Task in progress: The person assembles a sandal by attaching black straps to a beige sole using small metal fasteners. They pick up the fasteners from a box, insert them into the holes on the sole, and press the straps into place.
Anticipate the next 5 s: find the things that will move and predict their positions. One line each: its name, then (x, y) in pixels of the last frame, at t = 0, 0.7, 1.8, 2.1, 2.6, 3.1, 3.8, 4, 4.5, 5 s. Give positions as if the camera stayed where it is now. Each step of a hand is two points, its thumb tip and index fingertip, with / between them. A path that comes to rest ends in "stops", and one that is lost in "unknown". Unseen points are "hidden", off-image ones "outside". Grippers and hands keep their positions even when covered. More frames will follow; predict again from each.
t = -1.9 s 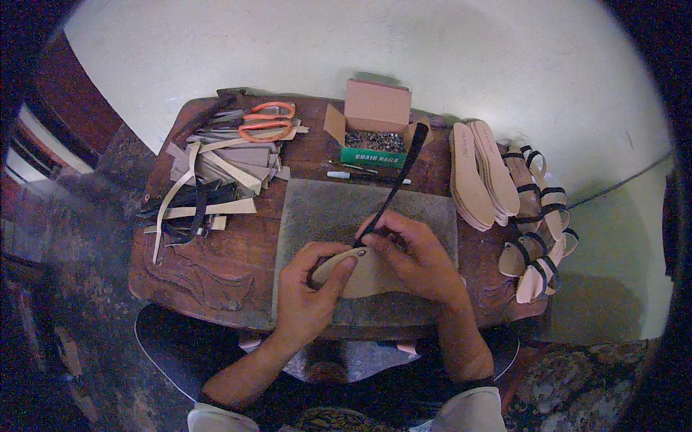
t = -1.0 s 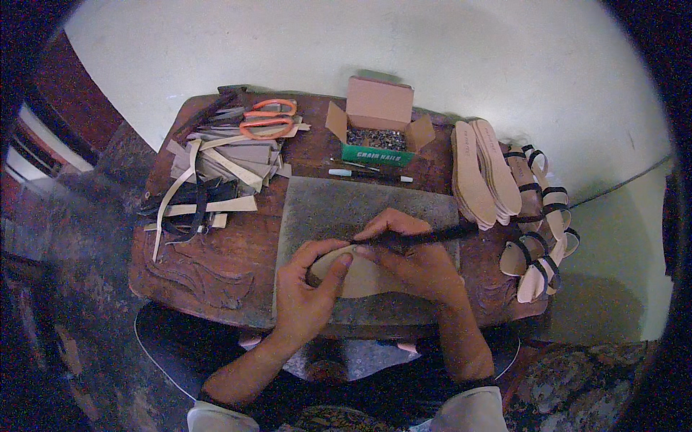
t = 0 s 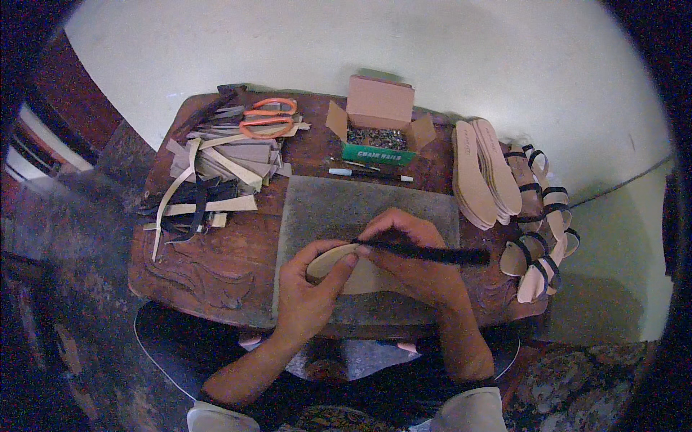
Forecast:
black strap: (424, 254) (412, 283) (415, 201) (411, 196) (408, 198) (417, 248) (423, 257) (425, 256) (423, 271) (423, 262)
right hand: (366, 252)/(371, 240) (369, 259)/(367, 243) (370, 236)/(373, 225) (367, 245)/(364, 233) (365, 247)/(360, 237) (364, 255)/(364, 243) (363, 258)/(361, 243) (362, 259)/(363, 245) (362, 262)/(368, 246) (364, 262)/(369, 249)

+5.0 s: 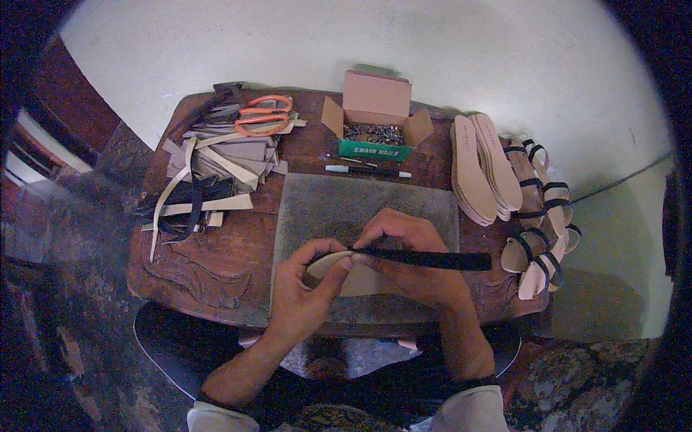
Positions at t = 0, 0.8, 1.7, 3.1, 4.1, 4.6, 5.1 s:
beige sandal sole: (370, 282) (366, 281) (378, 240) (334, 188) (271, 223) (274, 247) (270, 251)
black strap: (422, 259) (413, 261) (330, 272) (316, 269) (359, 253) (363, 260) (360, 262)
left hand: (349, 264)/(344, 254) (342, 255)/(336, 246) (317, 235)/(317, 226) (299, 232)/(304, 226) (317, 258)/(300, 227) (331, 259)/(326, 236) (329, 260)/(326, 239)
right hand: (361, 260)/(366, 247) (357, 253)/(361, 241) (345, 299)/(320, 271) (359, 275)/(355, 258) (382, 228)/(371, 209) (369, 235)/(367, 216) (359, 239)/(363, 224)

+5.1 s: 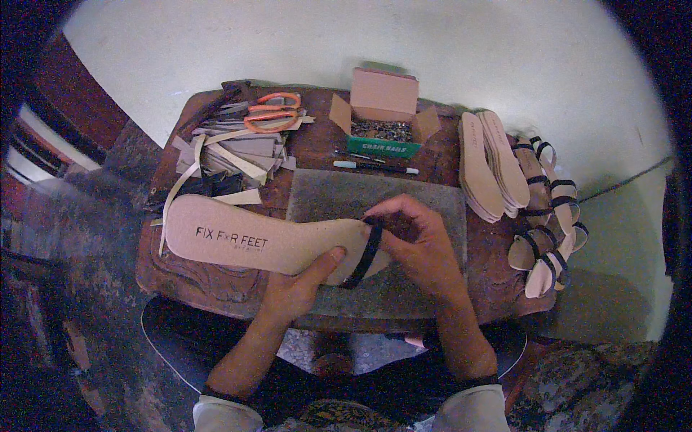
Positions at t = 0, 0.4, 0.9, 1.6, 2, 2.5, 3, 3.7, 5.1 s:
beige sandal sole: (279, 244) (269, 236) (277, 224) (281, 225) stops
black strap: (368, 255) (344, 239) (347, 224) (348, 227) (349, 228) (351, 228) (353, 227) (355, 228) (360, 233)
small metal tack: hidden hidden hidden hidden hidden (383, 120) (377, 132) (373, 124) (387, 209)
left hand: (338, 253)/(335, 233) (316, 240)/(313, 224) (323, 227)/(317, 210) (323, 231)/(317, 216) (323, 232)/(318, 218) (320, 228)/(323, 218) (323, 229)/(321, 218) (327, 231)/(321, 216) (330, 236)/(325, 220)
right hand: (367, 232)/(371, 218) (393, 216)/(393, 203) (402, 143)/(403, 139) (382, 133)/(378, 129) (387, 122)/(386, 119) (382, 118)/(388, 123) (377, 131)/(386, 126) (375, 124)/(377, 123) (395, 219)/(391, 207)

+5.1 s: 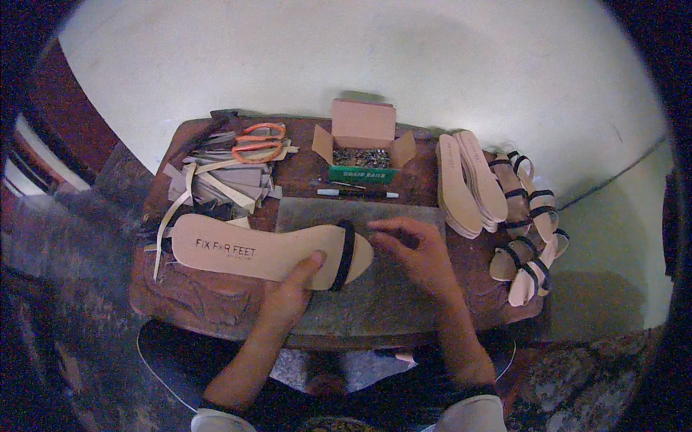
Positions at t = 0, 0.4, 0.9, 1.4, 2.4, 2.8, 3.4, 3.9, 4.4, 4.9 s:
beige sandal sole: (271, 254) (279, 258) (277, 260) (280, 266) (282, 278) (284, 278) (290, 282) (296, 285) stops
black strap: (346, 255) (353, 261) (353, 260) (357, 259) (361, 261) (361, 262) (356, 269) (354, 270) stops
small metal tack: (370, 231) (361, 236) hidden hidden hidden hidden (358, 241) (356, 243) stops
left hand: (317, 258)/(313, 244) (325, 262)/(327, 252) (328, 261)/(324, 250) (329, 264)/(319, 245) (336, 266)/(334, 243) (335, 265)/(335, 244) (333, 264)/(335, 249) stops
right hand: (377, 240)/(374, 229) (364, 249)/(361, 235) (362, 254)/(360, 239) (360, 251)/(360, 240) (360, 251)/(359, 240) (361, 250)/(355, 228) (363, 255)/(362, 245) (362, 258)/(362, 250) stops

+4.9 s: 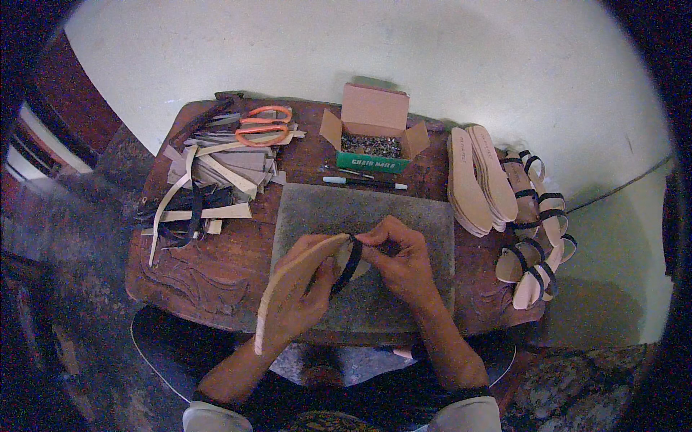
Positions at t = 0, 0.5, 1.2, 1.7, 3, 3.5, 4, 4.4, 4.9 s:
beige sandal sole: (296, 274) (294, 274) (303, 283) (301, 284) (294, 276) (294, 282) (285, 274) (285, 273) (283, 264)

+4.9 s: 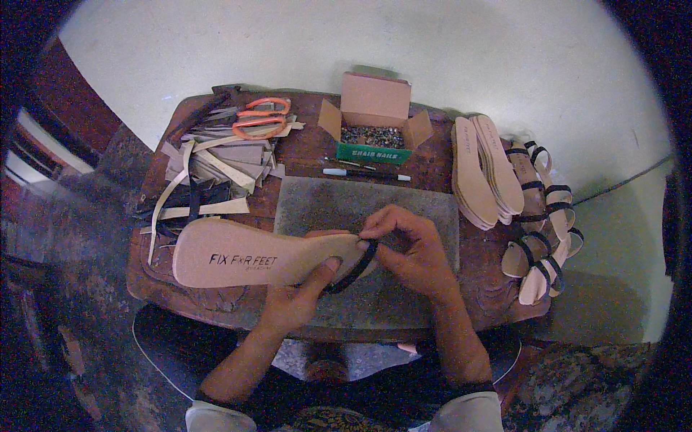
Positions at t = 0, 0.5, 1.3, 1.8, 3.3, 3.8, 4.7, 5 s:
beige sandal sole: (281, 260) (285, 269) (275, 242) (253, 243) (319, 252) (375, 255) (374, 247) (366, 243)
black strap: (361, 267) (363, 262) (345, 258) (328, 229) (365, 189) (382, 230) (408, 278) (410, 263)
left hand: (336, 264)/(336, 238) (338, 264)/(339, 240) (326, 250)/(323, 237) (295, 235)/(299, 225) (353, 281)/(344, 257) (281, 238)/(296, 220) (381, 297)/(392, 198) (382, 256)/(412, 210)
right hand: (373, 249)/(371, 238) (379, 246)/(372, 237) (363, 246)/(360, 220) (357, 246)/(367, 226) (382, 226)/(385, 212) (428, 237)/(436, 202) (432, 254)/(448, 229) (416, 259)/(429, 231)

